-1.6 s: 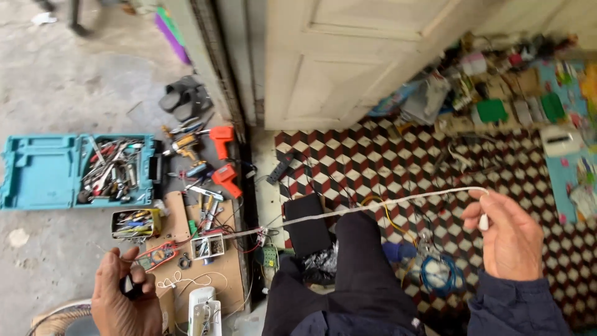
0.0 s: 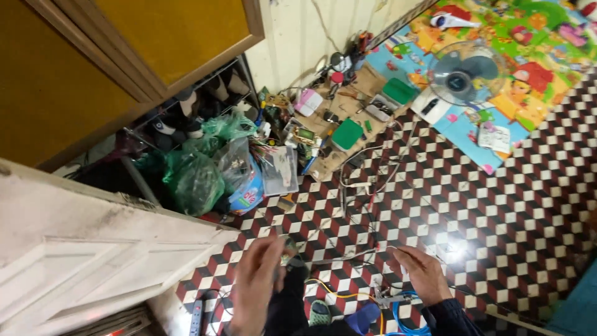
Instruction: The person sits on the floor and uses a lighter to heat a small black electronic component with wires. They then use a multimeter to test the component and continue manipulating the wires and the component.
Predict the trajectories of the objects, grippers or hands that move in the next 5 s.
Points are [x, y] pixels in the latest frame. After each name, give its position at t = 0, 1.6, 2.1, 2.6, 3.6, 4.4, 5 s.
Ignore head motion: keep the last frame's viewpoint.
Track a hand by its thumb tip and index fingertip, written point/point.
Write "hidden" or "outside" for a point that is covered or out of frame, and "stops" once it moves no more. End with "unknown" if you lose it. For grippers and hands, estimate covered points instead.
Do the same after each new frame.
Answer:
green lighter: hidden [370, 134] [398, 155] [385, 142] outside outside outside
thin white wire: [340, 259] hidden hidden [371, 208] outside outside outside
right hand: [396, 252]/[390, 249] [372, 135]/[377, 134] [396, 153]/[397, 156] [390, 150]/[366, 153] outside outside outside

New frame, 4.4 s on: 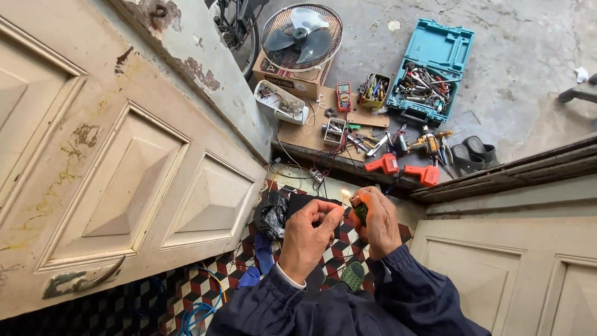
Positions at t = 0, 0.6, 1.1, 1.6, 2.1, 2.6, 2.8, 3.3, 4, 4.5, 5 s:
green lighter: [360, 211] [357, 204] [353, 205] [361, 214] [375, 215] [404, 214] [413, 217] [384, 222] [367, 218] [371, 201] [414, 208]
thin white wire: [340, 207] [340, 198] [337, 198] [342, 201] [350, 207] [344, 206] [343, 208] [349, 213] [340, 208] [341, 205] [311, 189]
left hand: [342, 209]/[340, 217] [341, 201]/[340, 205] [336, 200]/[338, 204] [342, 203]/[345, 213] [347, 209]/[349, 217] [342, 213]/[344, 219] [341, 215]/[342, 219] [346, 218]/[344, 222] [338, 212]/[336, 216] [339, 208]/[338, 215] [306, 196]/[307, 201]
right hand: [362, 197]/[359, 206] [355, 187]/[350, 196] [353, 187]/[346, 197] [354, 194]/[340, 187] [359, 198]/[359, 207] [386, 203]/[389, 196] [392, 207]/[393, 211] [358, 211]/[354, 203] [347, 201]/[335, 200] [347, 193]/[354, 203] [405, 184]/[399, 198]

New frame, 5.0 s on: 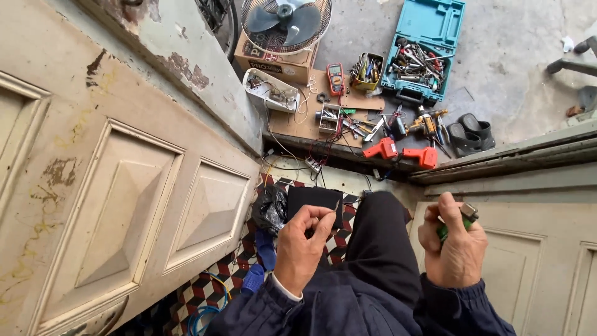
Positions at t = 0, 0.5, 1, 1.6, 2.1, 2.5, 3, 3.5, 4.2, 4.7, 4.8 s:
green lighter: [457, 222] [370, 185] [399, 82] [386, 33] [347, 91] [350, 107] [329, 116] [324, 124] stops
thin white wire: [336, 207] [337, 186] [370, 85] [360, 34] [324, 93] [312, 119] [312, 108] [316, 119] [319, 121] stops
small black electronic component: hidden [316, 199] hidden hidden hidden hidden hidden [307, 124] [308, 126] stops
left hand: [332, 216]/[333, 220] [336, 188]/[334, 190] [373, 79]/[371, 91] [360, 28]/[362, 38] [329, 98]/[330, 102] [306, 117]/[307, 120] [310, 111]/[310, 110] [314, 117]/[315, 116] [317, 119]/[317, 120] stops
right hand: [445, 196]/[437, 211] [345, 183]/[345, 178] [375, 85]/[376, 90] [366, 36]/[366, 41] [336, 91]/[337, 94] [344, 103]/[341, 107] [329, 106]/[327, 107] [322, 112]/[318, 115] [327, 112]/[322, 115] [323, 115]/[319, 122] [323, 117]/[319, 122]

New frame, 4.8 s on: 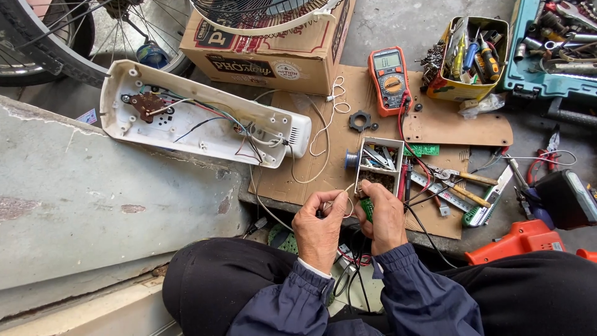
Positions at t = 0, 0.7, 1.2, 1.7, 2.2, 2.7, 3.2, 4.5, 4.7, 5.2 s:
green lighter: [367, 206] [369, 202] [374, 202] [374, 201] [386, 218] [380, 202] [432, 198] [427, 205] [462, 156] [440, 163]
small black electronic component: [321, 213] [323, 213] [322, 213] [323, 214] hidden hidden hidden hidden hidden [330, 234]
left hand: [346, 197]/[341, 193] [347, 198]/[343, 194] [347, 199]/[343, 195] [350, 199]/[346, 195] [345, 200]/[343, 200] [347, 200]/[346, 200] [345, 211]/[344, 214] [347, 212]/[348, 213] [331, 203]/[336, 209] [330, 198]/[344, 198]
right hand: [366, 182]/[356, 196] [371, 186]/[361, 193] [381, 179]/[367, 185] [354, 186]/[354, 187] [383, 178]/[376, 189] [353, 192]/[349, 189] [425, 174]/[422, 176] [414, 173]/[412, 182] [443, 154]/[464, 153] [353, 195]/[350, 192]

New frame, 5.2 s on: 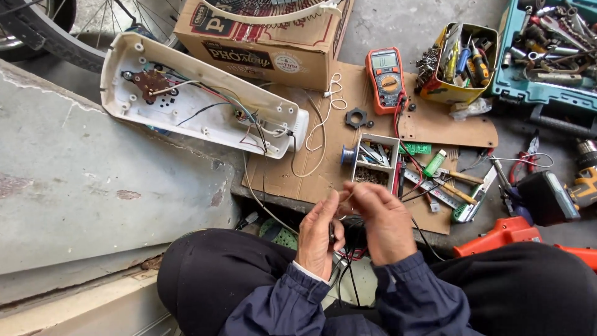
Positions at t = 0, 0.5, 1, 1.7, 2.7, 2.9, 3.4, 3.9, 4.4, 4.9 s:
thin white wire: [345, 198] [352, 204] [354, 217] [354, 215] [357, 235] stops
small black electronic component: [332, 231] [333, 209] [334, 214] [339, 210] [344, 214] stops
left hand: [333, 195]/[346, 195] [337, 217]/[333, 192] [344, 224]/[331, 200] [346, 222]/[336, 201] [343, 223]/[338, 201] [343, 223]/[335, 201] [342, 224]/[321, 198] stops
right hand: [357, 192]/[354, 189] [378, 203]/[381, 188] [366, 214]/[361, 206] [366, 212]/[364, 213] [360, 214]/[358, 221] [359, 213]/[360, 222] [356, 212]/[356, 219] stops

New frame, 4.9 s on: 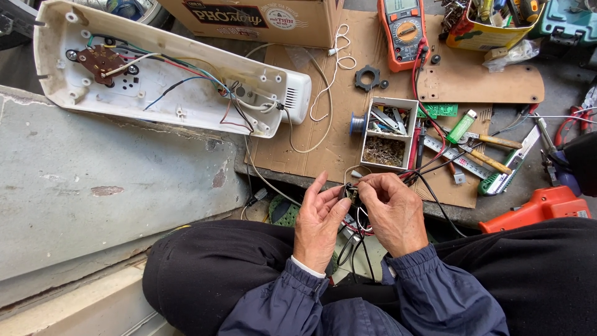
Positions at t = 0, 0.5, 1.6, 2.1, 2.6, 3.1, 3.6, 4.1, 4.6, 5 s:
left hand: [347, 202]/[323, 174] [348, 202]/[324, 174] [348, 202]/[325, 175] [349, 202]/[325, 175] [349, 202]/[325, 175] [348, 202]/[325, 175] [354, 206]/[339, 177] [353, 204]/[340, 180] [347, 198]/[333, 183] [346, 197]/[330, 182]
right hand: [363, 187]/[361, 195] [365, 187]/[364, 197] [363, 189]/[362, 197] [363, 188]/[362, 197] [360, 192]/[359, 193] [354, 198]/[357, 189] [361, 198]/[355, 188] [360, 194]/[359, 188] [367, 192]/[366, 196] [357, 203]/[357, 209]

